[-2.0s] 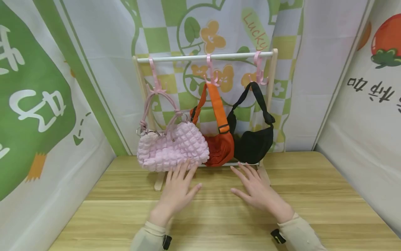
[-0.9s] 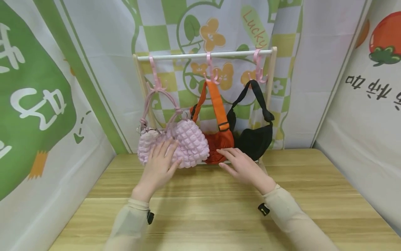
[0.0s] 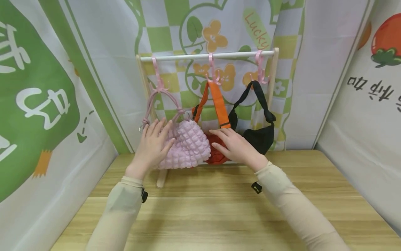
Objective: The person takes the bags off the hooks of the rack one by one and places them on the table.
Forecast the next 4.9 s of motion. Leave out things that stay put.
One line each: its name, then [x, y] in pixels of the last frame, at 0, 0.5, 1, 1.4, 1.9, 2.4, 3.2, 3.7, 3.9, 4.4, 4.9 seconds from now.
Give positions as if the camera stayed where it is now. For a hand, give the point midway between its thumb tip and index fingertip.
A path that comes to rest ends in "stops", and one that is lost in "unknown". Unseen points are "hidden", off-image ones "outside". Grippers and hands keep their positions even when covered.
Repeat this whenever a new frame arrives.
left hand: [169, 130] [163, 123] [161, 118] [161, 114] [158, 111] [155, 104] [152, 93] [151, 86] [151, 84] [149, 77] [144, 70]
right hand: [206, 138] [203, 131] [200, 127] [198, 123] [195, 117] [192, 113] [185, 108] [181, 106] [180, 106] [176, 105] [177, 102]

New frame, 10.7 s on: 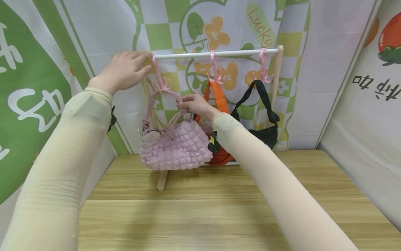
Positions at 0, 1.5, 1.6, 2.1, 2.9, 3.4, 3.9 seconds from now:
pink quilted handbag: [175, 149] [177, 143] [177, 143] [177, 142] [177, 136] [177, 134] [179, 133]
right hand: [174, 103] [174, 94] [174, 93] [173, 91] [173, 82] [173, 79] [176, 78]

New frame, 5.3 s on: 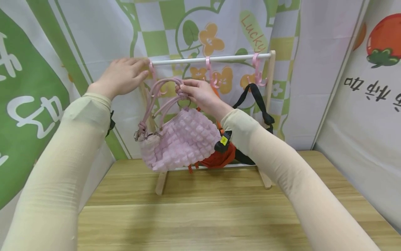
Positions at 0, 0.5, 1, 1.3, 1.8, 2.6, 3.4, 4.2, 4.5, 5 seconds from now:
pink quilted handbag: [180, 142] [182, 146] [183, 149] [185, 150] [188, 153] [191, 155] [195, 156] [200, 157] stops
right hand: [175, 86] [175, 91] [179, 93] [181, 94] [184, 96] [188, 98] [194, 99] [200, 101] [202, 102] [206, 105]

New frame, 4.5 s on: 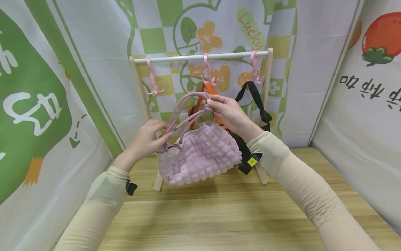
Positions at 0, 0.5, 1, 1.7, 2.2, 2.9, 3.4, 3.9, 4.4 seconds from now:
pink quilted handbag: [199, 155] [198, 155] [196, 155] [195, 158] [195, 160] [193, 165] stops
left hand: [167, 133] [166, 132] [163, 128] [163, 126] [162, 127] [161, 128] [159, 130] stops
right hand: [200, 100] [204, 102] [207, 105] [211, 110] [211, 112] [212, 120] [209, 126] [210, 132] [213, 132]

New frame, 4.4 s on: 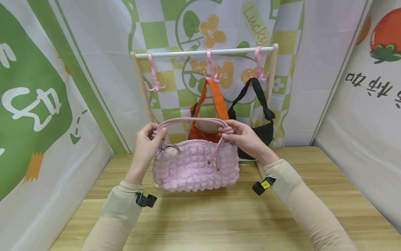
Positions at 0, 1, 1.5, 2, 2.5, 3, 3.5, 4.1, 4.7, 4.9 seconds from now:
pink quilted handbag: [196, 166] [199, 167] [202, 169] [203, 169] [204, 170] [203, 170] [201, 169] [201, 170] stops
left hand: [161, 130] [162, 132] [163, 134] [165, 136] [164, 141] [160, 140] [157, 138] [153, 136] [149, 136] [147, 136]
right hand: [216, 130] [222, 132] [226, 131] [228, 133] [230, 132] [230, 132] [231, 132] [230, 133] stops

